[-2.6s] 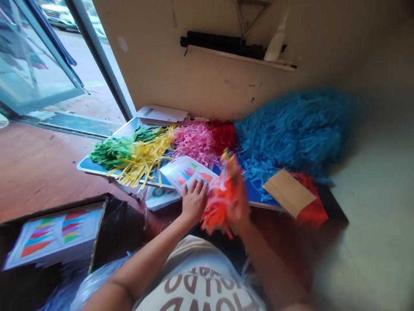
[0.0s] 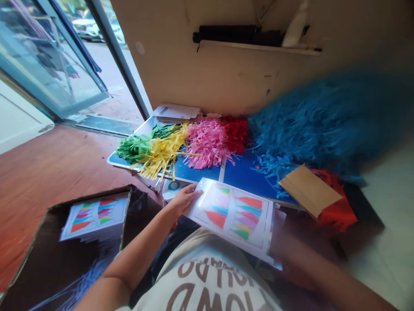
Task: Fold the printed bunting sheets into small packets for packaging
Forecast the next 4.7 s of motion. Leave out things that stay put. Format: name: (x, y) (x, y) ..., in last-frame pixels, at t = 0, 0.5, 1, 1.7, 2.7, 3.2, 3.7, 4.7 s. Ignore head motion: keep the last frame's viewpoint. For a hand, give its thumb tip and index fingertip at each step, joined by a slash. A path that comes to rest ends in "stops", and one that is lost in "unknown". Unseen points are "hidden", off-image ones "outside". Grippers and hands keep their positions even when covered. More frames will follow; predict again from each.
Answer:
white box printed with bunting: (233, 215) (238, 231) (223, 192) (235, 197) (238, 204) (236, 203) (238, 199) (240, 196)
left hand: (205, 192)/(206, 188) (212, 217)/(217, 206) (203, 203)/(207, 193) (232, 200)/(226, 192) (220, 200)/(219, 206) (227, 190)/(223, 178) (230, 181)/(224, 176) (238, 177)/(234, 174)

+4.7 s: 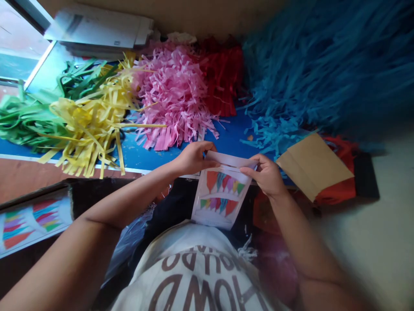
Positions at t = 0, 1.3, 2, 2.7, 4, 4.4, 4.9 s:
white box printed with bunting: (222, 190) (222, 189) (217, 198) (217, 198) (214, 208) (215, 212) (216, 215)
left hand: (219, 163)/(213, 158) (214, 157)/(216, 157) (195, 179)/(190, 166) (200, 173)/(197, 171) (207, 181)/(209, 172) (215, 187)/(218, 178) (218, 189)/(217, 179)
right hand: (238, 168)/(245, 164) (244, 162)/(242, 157) (241, 189)/(254, 177) (249, 179)/(255, 165) (237, 184)/(234, 174) (235, 188)/(231, 180) (224, 185)/(218, 181)

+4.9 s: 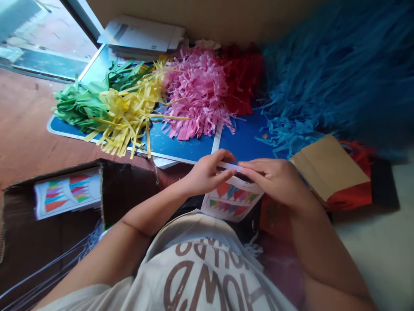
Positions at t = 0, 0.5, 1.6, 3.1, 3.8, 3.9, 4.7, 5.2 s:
white box printed with bunting: (232, 195) (224, 198) (239, 201) (248, 206) (240, 206) (238, 206) (266, 220) (275, 229)
brown paper sheet: (329, 168) (329, 168) (329, 168) (329, 168) (329, 168) (329, 168) (316, 163) (289, 201)
left hand: (236, 171)/(234, 165) (232, 170)/(229, 158) (246, 186)/(262, 171) (254, 194)/(268, 187) (235, 191)/(246, 190) (238, 195)/(247, 192) (250, 206)/(264, 213) (250, 219)/(264, 218)
right hand: (241, 170)/(234, 167) (235, 171)/(228, 172) (256, 185)/(258, 172) (257, 190)/(262, 171) (272, 196)/(268, 196) (270, 199)/(268, 196) (336, 146)/(339, 142) (314, 189)/(311, 177)

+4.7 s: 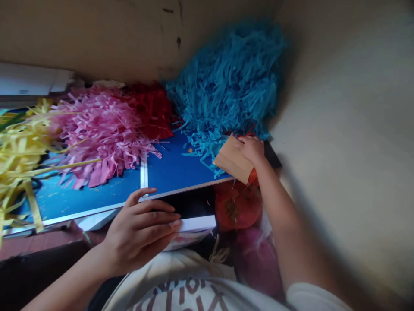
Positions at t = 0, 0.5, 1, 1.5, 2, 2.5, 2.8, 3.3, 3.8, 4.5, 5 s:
white box printed with bunting: (189, 232) (196, 236) (164, 238) (167, 238) (167, 240) (165, 241) (165, 241) (163, 241) (159, 238) (168, 234) (170, 230)
brown paper sheet: (235, 159) (214, 201) (189, 207) (189, 205) (192, 207) (193, 204) (200, 206) (199, 201) (195, 200) (201, 188) (234, 152)
left hand: (174, 227)/(184, 226) (176, 239)/(184, 232) (162, 242)/(162, 204) (164, 241)/(161, 200) (166, 243)/(163, 202) (165, 242)/(159, 202) (165, 242)/(167, 209) (162, 243)/(158, 203) (160, 238)/(154, 199) (157, 230)/(164, 209) (165, 221)/(174, 209)
right hand: (238, 144)/(239, 140) (216, 185)/(210, 177) (180, 201)/(176, 204) (179, 202)/(172, 195) (181, 205)/(180, 202) (180, 204)/(178, 208) (183, 198)/(181, 205) (179, 196)/(171, 193) (181, 199)/(167, 201) (203, 174)/(212, 146) (217, 189)/(237, 144)

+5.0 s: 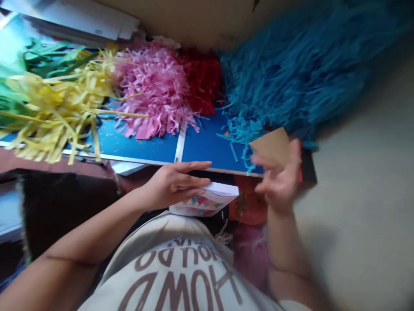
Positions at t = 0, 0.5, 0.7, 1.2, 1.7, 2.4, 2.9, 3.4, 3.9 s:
white box printed with bunting: (206, 199) (197, 201) (198, 201) (189, 190) (195, 186) (193, 188) (190, 189) (181, 205) (158, 208)
left hand: (202, 190)/(214, 182) (195, 195)/(208, 188) (190, 196)/(206, 190) (174, 196)/(188, 190) (181, 199)/(194, 192) (178, 207)/(192, 191) (173, 207)/(191, 191) (170, 206)/(176, 181) (124, 200)/(125, 184)
right hand: (259, 179)/(296, 141) (218, 194)/(257, 169) (216, 194)/(255, 169) (211, 217)/(211, 210) (199, 187)/(204, 188) (196, 190)/(202, 187) (189, 194)/(199, 186) (188, 194)/(193, 186) (175, 212)/(184, 195)

